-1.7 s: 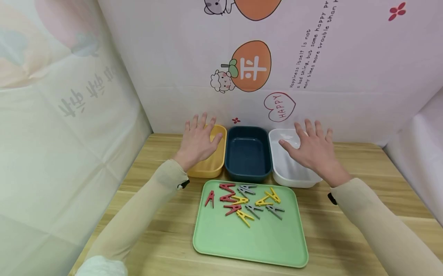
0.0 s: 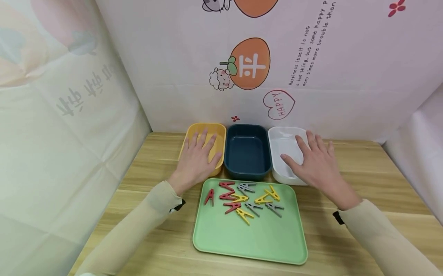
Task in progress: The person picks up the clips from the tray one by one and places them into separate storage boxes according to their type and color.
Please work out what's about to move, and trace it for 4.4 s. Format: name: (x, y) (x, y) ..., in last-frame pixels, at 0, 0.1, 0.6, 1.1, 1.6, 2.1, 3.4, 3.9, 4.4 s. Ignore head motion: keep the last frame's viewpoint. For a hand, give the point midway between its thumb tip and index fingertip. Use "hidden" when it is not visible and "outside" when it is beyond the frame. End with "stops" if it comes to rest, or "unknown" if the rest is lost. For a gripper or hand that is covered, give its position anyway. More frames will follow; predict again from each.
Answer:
left hand: (223, 144) (222, 145) (218, 151) (211, 156) (200, 158) (193, 159) (187, 162) stops
right hand: (295, 146) (295, 147) (295, 155) (293, 167) (291, 184) (287, 201) (283, 214) stops

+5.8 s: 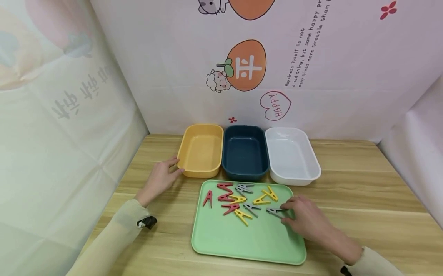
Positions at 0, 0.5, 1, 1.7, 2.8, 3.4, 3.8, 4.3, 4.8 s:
gray clothespin: (275, 212) (275, 212) (276, 210) (271, 198) (259, 177) (250, 166) (247, 162) (239, 155) (232, 150)
right hand: (285, 216) (286, 215) (286, 213) (282, 199) (271, 179) (262, 168) (258, 164) (250, 156) (242, 151)

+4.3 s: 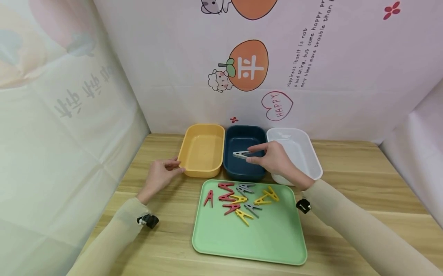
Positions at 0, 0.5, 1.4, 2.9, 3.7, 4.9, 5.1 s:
gray clothespin: (241, 155) (233, 150) (216, 146) (206, 142) (206, 158) stops
right hand: (252, 156) (243, 150) (225, 146) (213, 142) (220, 156) (256, 188) (261, 188)

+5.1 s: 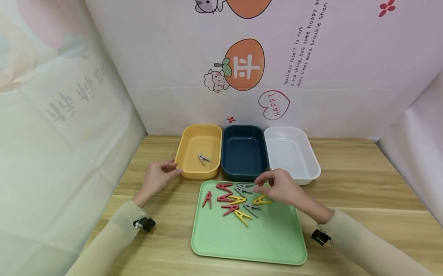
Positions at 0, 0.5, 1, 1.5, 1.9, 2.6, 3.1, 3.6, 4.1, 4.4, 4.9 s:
yellow clothespin: (270, 194) (270, 194) (270, 194) (271, 193) (274, 196) (275, 197) (275, 197) (276, 192) (274, 183) (272, 175) (269, 162)
right hand: (259, 188) (269, 195) (280, 198) (278, 198) (282, 200) (282, 202) (281, 202) (283, 195) (282, 187) (281, 179) (278, 166)

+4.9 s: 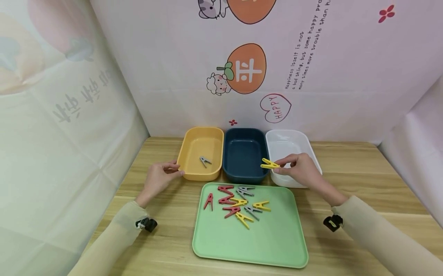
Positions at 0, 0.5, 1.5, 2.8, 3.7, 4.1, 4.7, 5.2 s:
yellow clothespin: (271, 164) (261, 155) (246, 148) (243, 153) (244, 159) stops
right hand: (279, 168) (269, 158) (254, 150) (250, 154) (252, 165) (260, 182) (266, 200) (263, 216)

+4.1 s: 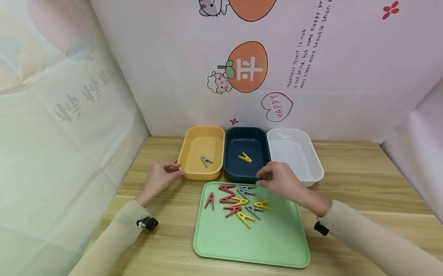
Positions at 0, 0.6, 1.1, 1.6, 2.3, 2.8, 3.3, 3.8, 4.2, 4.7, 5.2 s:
gray clothespin: (253, 210) (253, 210) (253, 210) (253, 209) (261, 213) (267, 214) (268, 214) (269, 214) (270, 214) (269, 206) (267, 196)
right hand: (261, 181) (267, 200) (264, 215) (263, 215) (270, 218) (276, 219) (278, 219) (279, 218) (279, 215) (279, 208) (278, 197)

